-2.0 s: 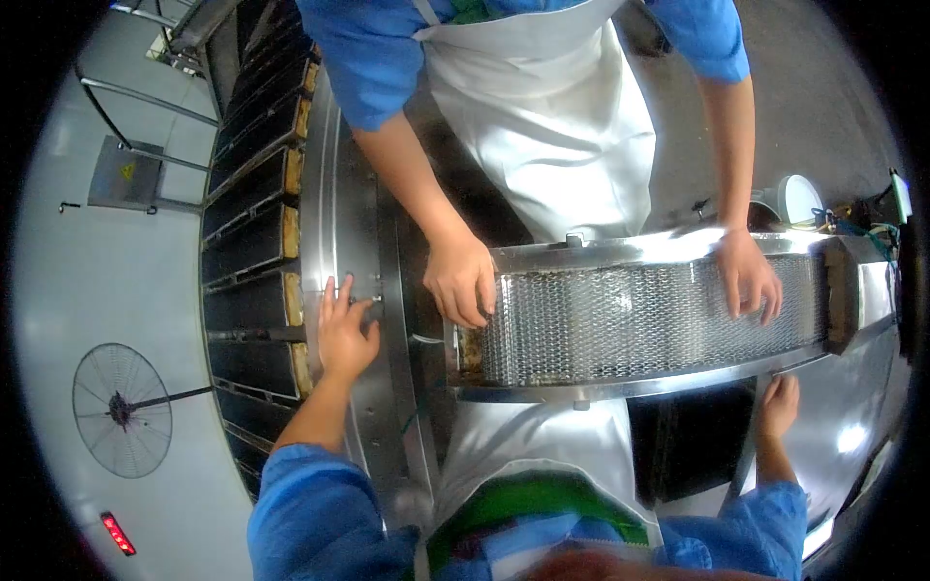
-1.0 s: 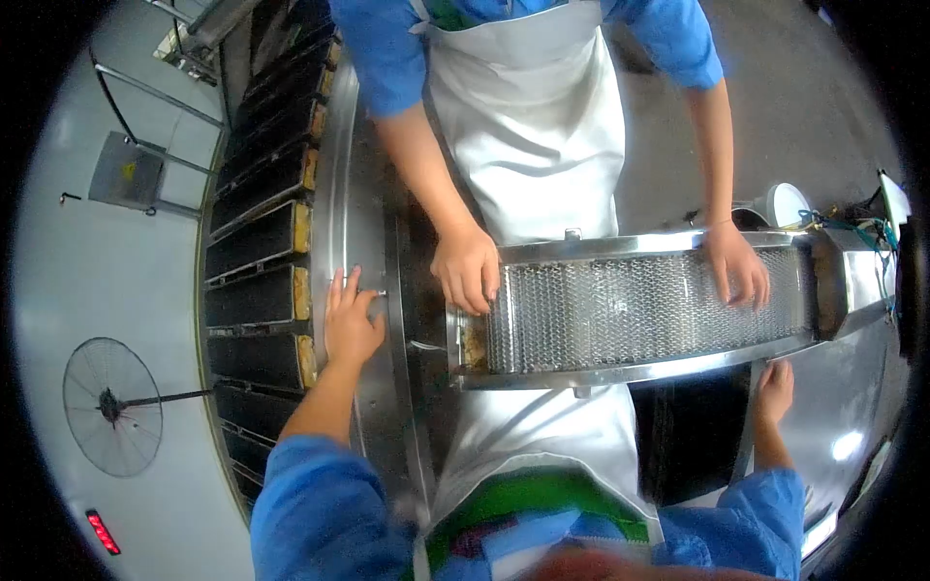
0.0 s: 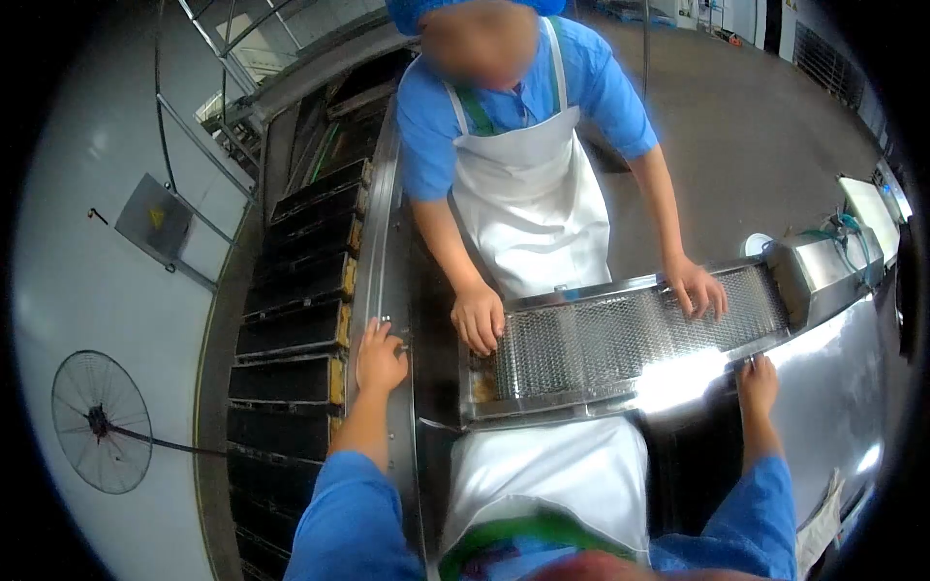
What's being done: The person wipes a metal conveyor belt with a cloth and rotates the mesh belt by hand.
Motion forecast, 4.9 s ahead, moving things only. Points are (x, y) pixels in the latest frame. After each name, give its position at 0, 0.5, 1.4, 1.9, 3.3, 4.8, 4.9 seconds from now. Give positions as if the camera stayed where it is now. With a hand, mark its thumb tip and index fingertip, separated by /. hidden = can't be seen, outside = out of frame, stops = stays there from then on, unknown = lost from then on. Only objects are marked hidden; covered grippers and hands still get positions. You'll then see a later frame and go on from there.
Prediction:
right hand: (750, 364)/(756, 359) (750, 368)/(756, 363) (751, 366)/(757, 363) (752, 364)/(757, 363) (750, 365)/(755, 368) (520, 400)/(519, 392) (516, 401)/(517, 392)

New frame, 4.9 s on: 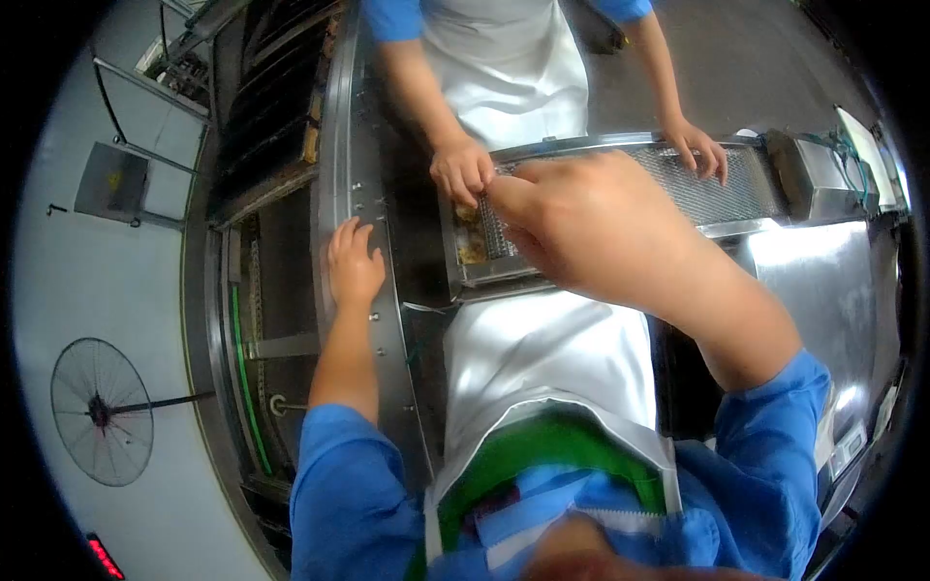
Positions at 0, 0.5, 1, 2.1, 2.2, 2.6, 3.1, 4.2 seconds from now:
right hand: (530, 223)/(532, 208) (530, 259)/(541, 241) (562, 414)/(601, 405) (725, 264)/(786, 262) (744, 256)/(809, 253) (751, 235)/(822, 232) (717, 210)/(788, 195) (593, 247)/(637, 237)

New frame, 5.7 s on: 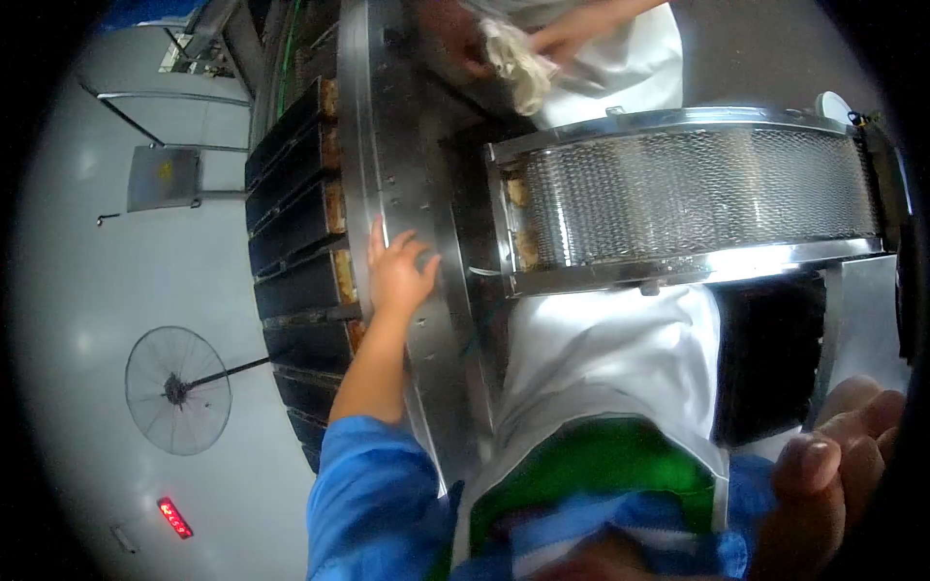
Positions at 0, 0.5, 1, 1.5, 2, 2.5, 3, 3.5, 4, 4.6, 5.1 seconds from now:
cream cloth: (516, 64) (563, 64) (591, 62) (620, 49) (619, 58) (707, 59) (705, 56) (615, 72) stops
left hand: (433, 259)/(423, 251) (430, 244)/(420, 237) (417, 226)/(410, 217) (391, 210)/(403, 184) (385, 206)/(397, 188) (383, 205)/(396, 192) (385, 203)/(398, 192) (388, 215)/(398, 198) (382, 209)/(396, 196) (386, 210)/(405, 197) (386, 212)/(404, 198)
right hand: (801, 456)/(819, 464) (833, 269)/(838, 289) (842, 272)/(869, 251) (840, 273)/(866, 249) stops

